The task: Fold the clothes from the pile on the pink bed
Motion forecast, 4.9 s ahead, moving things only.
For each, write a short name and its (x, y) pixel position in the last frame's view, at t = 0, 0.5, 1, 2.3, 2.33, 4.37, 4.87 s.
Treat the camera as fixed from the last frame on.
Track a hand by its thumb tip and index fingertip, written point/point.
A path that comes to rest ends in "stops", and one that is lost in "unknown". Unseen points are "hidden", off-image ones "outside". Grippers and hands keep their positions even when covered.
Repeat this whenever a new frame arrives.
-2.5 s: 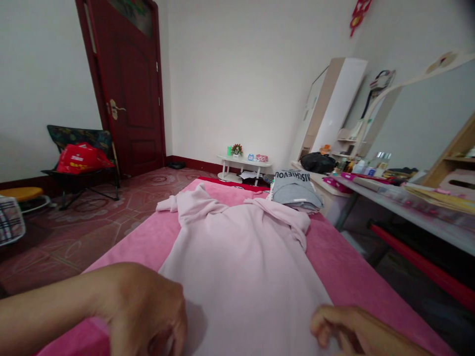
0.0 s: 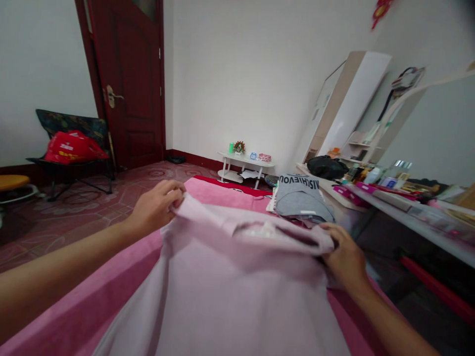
light pink sweatshirt: (241, 282) (241, 294) (236, 240) (225, 276) (224, 275) (226, 268) (226, 268)
left hand: (179, 210)/(182, 211) (167, 250)/(183, 251) (225, 190)/(219, 179) (176, 276)/(189, 253) (172, 277)/(186, 254) (128, 235)/(119, 237) (128, 234)/(123, 231)
right hand: (318, 243)/(319, 243) (314, 278)/(312, 279) (271, 201)/(280, 188) (272, 273)/(270, 254) (273, 274)/(271, 255) unknown

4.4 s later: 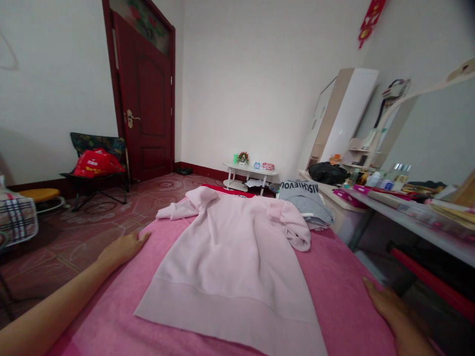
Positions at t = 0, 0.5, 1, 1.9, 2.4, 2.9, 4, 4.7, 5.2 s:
light pink sweatshirt: (234, 252) (234, 252) (234, 252) (234, 252) (234, 252) (234, 252) (234, 252) (244, 259) (237, 253)
left hand: (151, 233)/(142, 236) (151, 231)/(145, 231) (167, 234)/(169, 229) (172, 221)/(168, 220) (171, 221)/(165, 223) (166, 245)/(172, 233) (161, 284)/(175, 256) (253, 244)/(250, 231) (252, 243)/(251, 231)

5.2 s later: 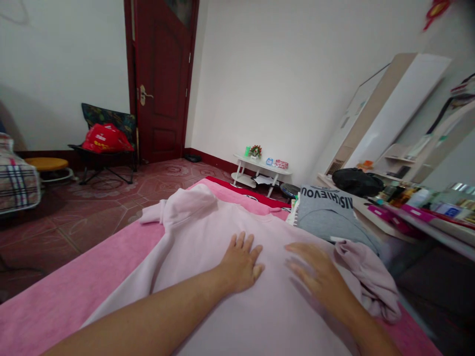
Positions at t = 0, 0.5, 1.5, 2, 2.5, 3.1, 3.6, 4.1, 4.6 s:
light pink sweatshirt: (245, 282) (244, 285) (222, 285) (222, 288) (224, 296) (229, 302) (235, 299) (269, 291) (256, 285)
left hand: (266, 267)/(263, 247) (266, 267)/(264, 247) (196, 220)/(198, 220) unknown
right hand: (301, 262)/(295, 249) (321, 249)/(320, 236) (275, 234)/(278, 228) (275, 235)/(278, 229) (275, 235)/(276, 229) (279, 224)/(269, 226) (294, 205)/(286, 201) (309, 213)/(310, 202) (262, 238)/(257, 237)

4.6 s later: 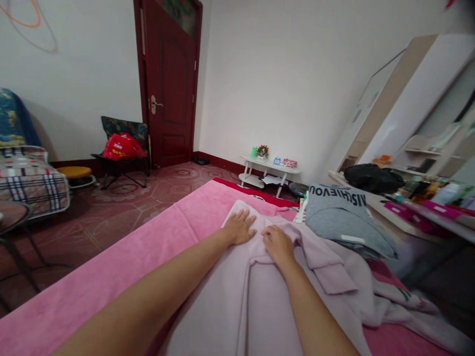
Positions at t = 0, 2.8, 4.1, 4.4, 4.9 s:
light pink sweatshirt: (263, 282) (274, 290) (275, 278) (268, 283) (274, 284)
left hand: (257, 230)/(255, 216) (258, 230)/(256, 224) (242, 219)/(242, 205) (248, 223)/(249, 207) (267, 247)/(269, 241)
right hand: (268, 236)/(263, 235) (388, 247)/(385, 234) (200, 335)/(197, 309) (274, 261)/(265, 258) (400, 299)/(402, 283)

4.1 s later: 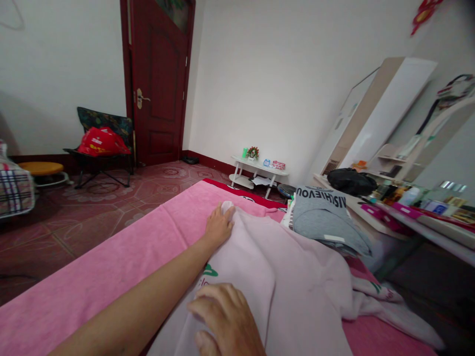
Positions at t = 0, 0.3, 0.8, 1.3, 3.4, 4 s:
light pink sweatshirt: (263, 282) (257, 287) (262, 287) (264, 287) (251, 330) (249, 320)
left hand: (232, 222)/(233, 208) (238, 227)/(240, 211) (257, 251)/(258, 245) (256, 252)/(258, 244) unknown
right hand: (186, 348)/(183, 320) (263, 266)/(254, 262) (373, 295)/(376, 281) (376, 269)/(392, 272) outside (291, 314)/(290, 266)

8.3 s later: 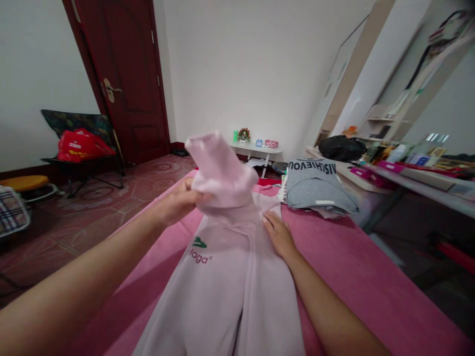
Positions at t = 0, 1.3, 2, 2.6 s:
light pink sweatshirt: (234, 257) (225, 283) (225, 308) (248, 250)
left hand: (214, 192)/(222, 186) (262, 282)/(263, 246) (158, 338)/(193, 324) (199, 246)/(205, 247)

